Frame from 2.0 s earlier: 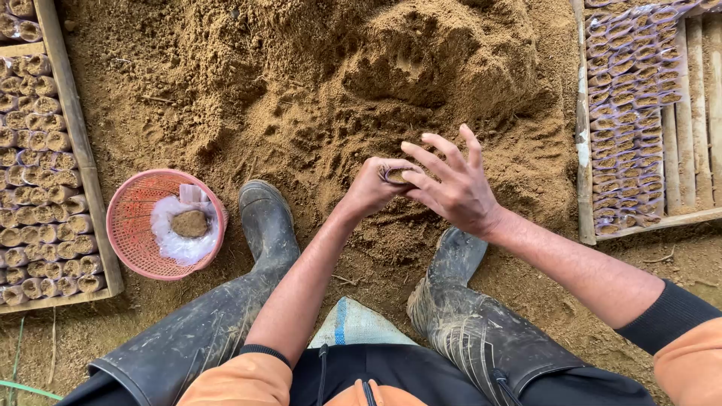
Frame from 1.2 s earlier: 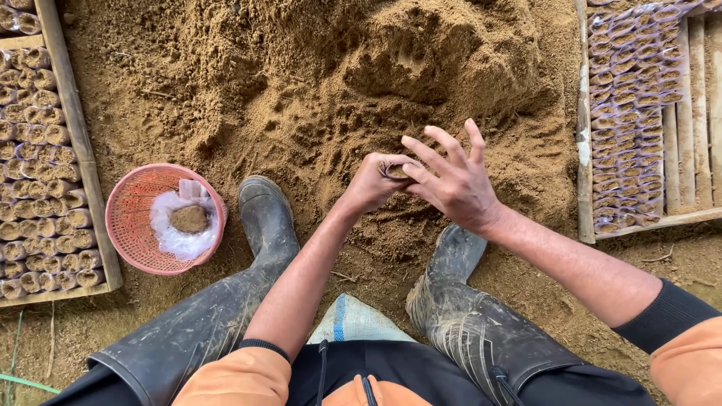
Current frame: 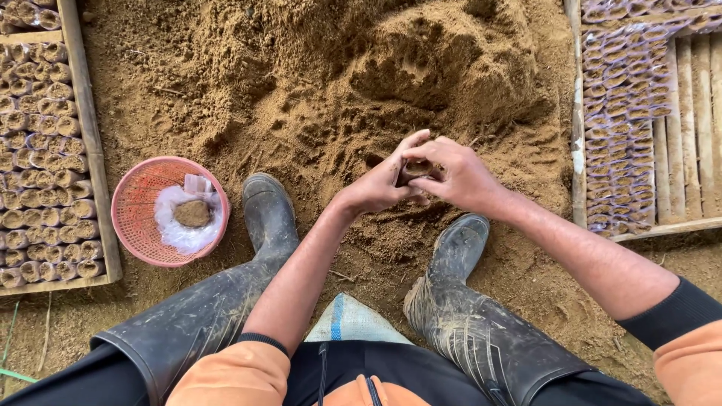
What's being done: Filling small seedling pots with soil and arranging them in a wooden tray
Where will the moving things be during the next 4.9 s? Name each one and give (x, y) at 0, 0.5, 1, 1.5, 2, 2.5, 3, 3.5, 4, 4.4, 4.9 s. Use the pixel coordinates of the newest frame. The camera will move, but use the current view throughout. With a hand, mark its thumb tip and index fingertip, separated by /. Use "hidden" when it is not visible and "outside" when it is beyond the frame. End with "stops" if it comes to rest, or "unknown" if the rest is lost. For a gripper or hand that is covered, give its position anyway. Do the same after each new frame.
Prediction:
soil-filled plastic seedling pot: (416, 170) (420, 173) (495, 182) (506, 168) outside (696, 121) (673, 126) (669, 124) (669, 119) (672, 118) (713, 81)
left hand: (421, 196)/(433, 135) (404, 186)/(415, 120) (411, 183)/(419, 156) (434, 172)/(409, 131) (443, 165)/(419, 148) (438, 186)/(462, 141) (426, 187)/(450, 146) (409, 194)/(424, 159) (408, 192)/(423, 158) (421, 189)/(445, 150) (423, 182)/(429, 167)
right hand: (413, 179)/(405, 152) (414, 182)/(406, 158) (483, 191)/(477, 174) (497, 177)/(484, 158) (691, 109)/(686, 94) (681, 132)/(680, 119) (663, 137)/(659, 123) (658, 137)/(676, 112) (648, 132)/(673, 107) (653, 134)/(680, 101) (615, 80)/(623, 69)

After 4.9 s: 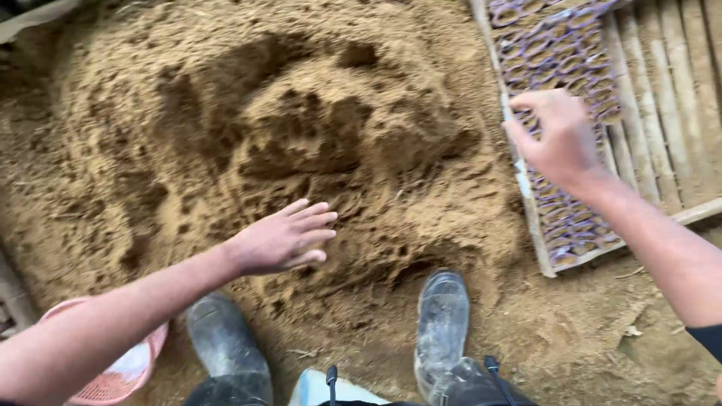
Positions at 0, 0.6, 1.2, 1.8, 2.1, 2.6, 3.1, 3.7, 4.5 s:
left hand: (323, 261)/(333, 236) (216, 216)/(282, 224) (187, 235)/(259, 214) (75, 299)/(113, 273) (79, 338)/(81, 322) (159, 305)/(140, 296) (155, 308)/(158, 295) (126, 316)/(131, 311) (118, 291)/(120, 302)
right hand: (508, 117)/(512, 105) (284, 305)/(236, 284) (263, 281)/(218, 270) (246, 257)/(251, 210) (285, 216)/(262, 208) (293, 208)/(289, 198) stops

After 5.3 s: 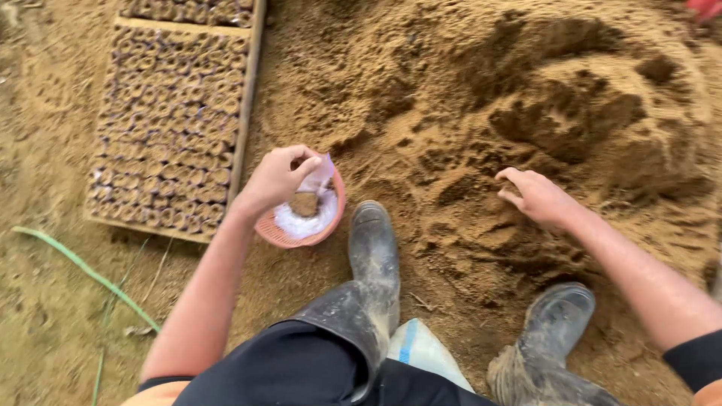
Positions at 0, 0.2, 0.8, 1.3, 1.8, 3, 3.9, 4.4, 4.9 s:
translucent plastic seedling pot: (317, 174) (406, 151) (566, 167) (576, 190) (559, 198) (552, 192) (526, 179) (507, 156) (506, 215)
left hand: (320, 164)/(322, 165) (412, 151)/(409, 152) (560, 155)/(558, 165) (552, 153)/(557, 176) (562, 191)/(564, 195) (549, 167)/(548, 158) (529, 169)/(530, 138) (510, 149)/(539, 128) (493, 228)/(493, 234)
right hand: (498, 196)/(496, 180) (536, 197)/(531, 175) (582, 178)/(570, 161) (592, 183)/(587, 187) (566, 201)/(564, 199) (563, 197)/(560, 199) (531, 224)/(539, 187) (485, 221)/(500, 190) (526, 213)/(529, 200)

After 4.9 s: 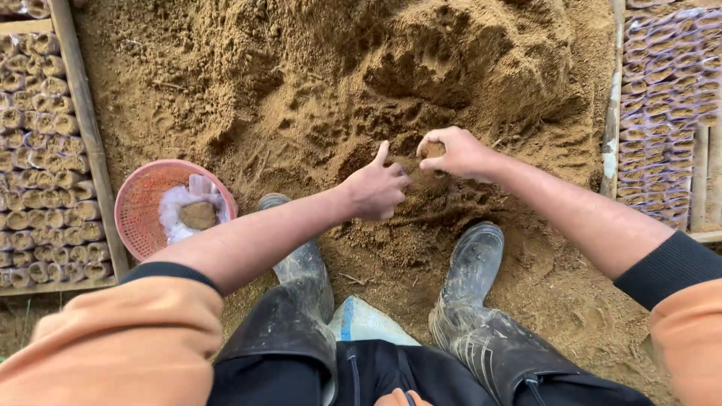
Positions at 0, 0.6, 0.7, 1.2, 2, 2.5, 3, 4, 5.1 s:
translucent plastic seedling pot: (399, 177) (398, 173) (401, 174) (390, 169) (400, 170) (400, 166) stops
left hand: (388, 194)/(393, 198) (397, 195)/(394, 191) (398, 197)/(394, 189) (386, 196)/(380, 192) (402, 196)/(387, 192) (394, 190)/(385, 188) (395, 188)/(389, 182) (390, 188)/(379, 191) (388, 186)/(379, 187)
right hand: (420, 170)/(421, 154) (420, 181)/(392, 147) (427, 188)/(391, 148) (407, 193)/(396, 152) (426, 194)/(396, 154) (420, 186)/(412, 164) (417, 177)/(391, 149) stops

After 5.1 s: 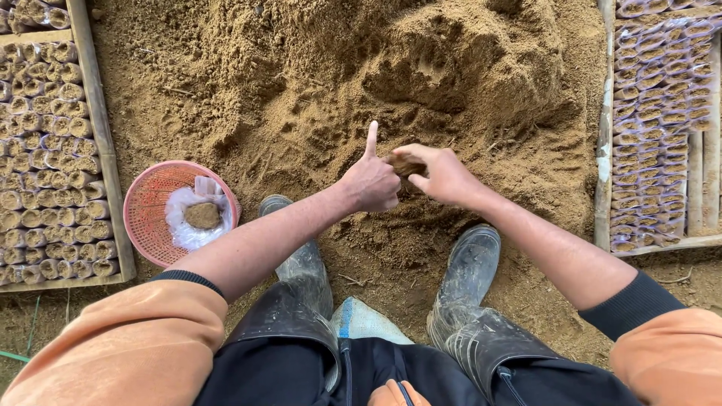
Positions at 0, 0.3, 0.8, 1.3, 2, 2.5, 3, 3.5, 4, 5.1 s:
left hand: (387, 189)/(379, 191) (385, 188)/(377, 187) (383, 189)/(374, 193) (388, 191)/(376, 189) (384, 187)/(373, 192) (385, 186)/(376, 189) (384, 190)/(377, 186) (386, 189)/(382, 188) (386, 197)/(384, 192) (424, 190)/(424, 176)
right hand: (411, 179)/(395, 153) (415, 176)/(393, 140) (421, 174)/(414, 164) (417, 171)/(391, 145) (413, 182)/(402, 166) (412, 166)/(394, 139) (413, 171)/(382, 150) (424, 177)/(415, 169) (406, 175)/(394, 170) (427, 167)/(417, 167)

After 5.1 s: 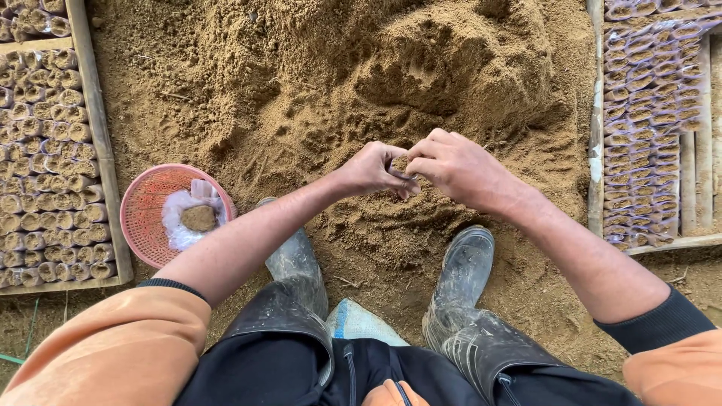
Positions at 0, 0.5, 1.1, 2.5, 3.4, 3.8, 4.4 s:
translucent plastic seedling pot: (399, 169) (399, 156) (407, 152) (407, 155) (405, 157) (400, 139) (415, 164)
left hand: (417, 192)/(418, 178) (421, 174)/(422, 161) (425, 169)/(428, 151) (423, 170)/(424, 150) (423, 174)/(427, 152) (415, 164)/(418, 140) (444, 189)/(449, 170)
right hand: (421, 170)/(411, 170) (434, 146)/(400, 151) (429, 158)/(419, 152) (441, 144)/(406, 159) (421, 162)/(419, 160) (424, 144)/(418, 142) (434, 176)/(429, 171)

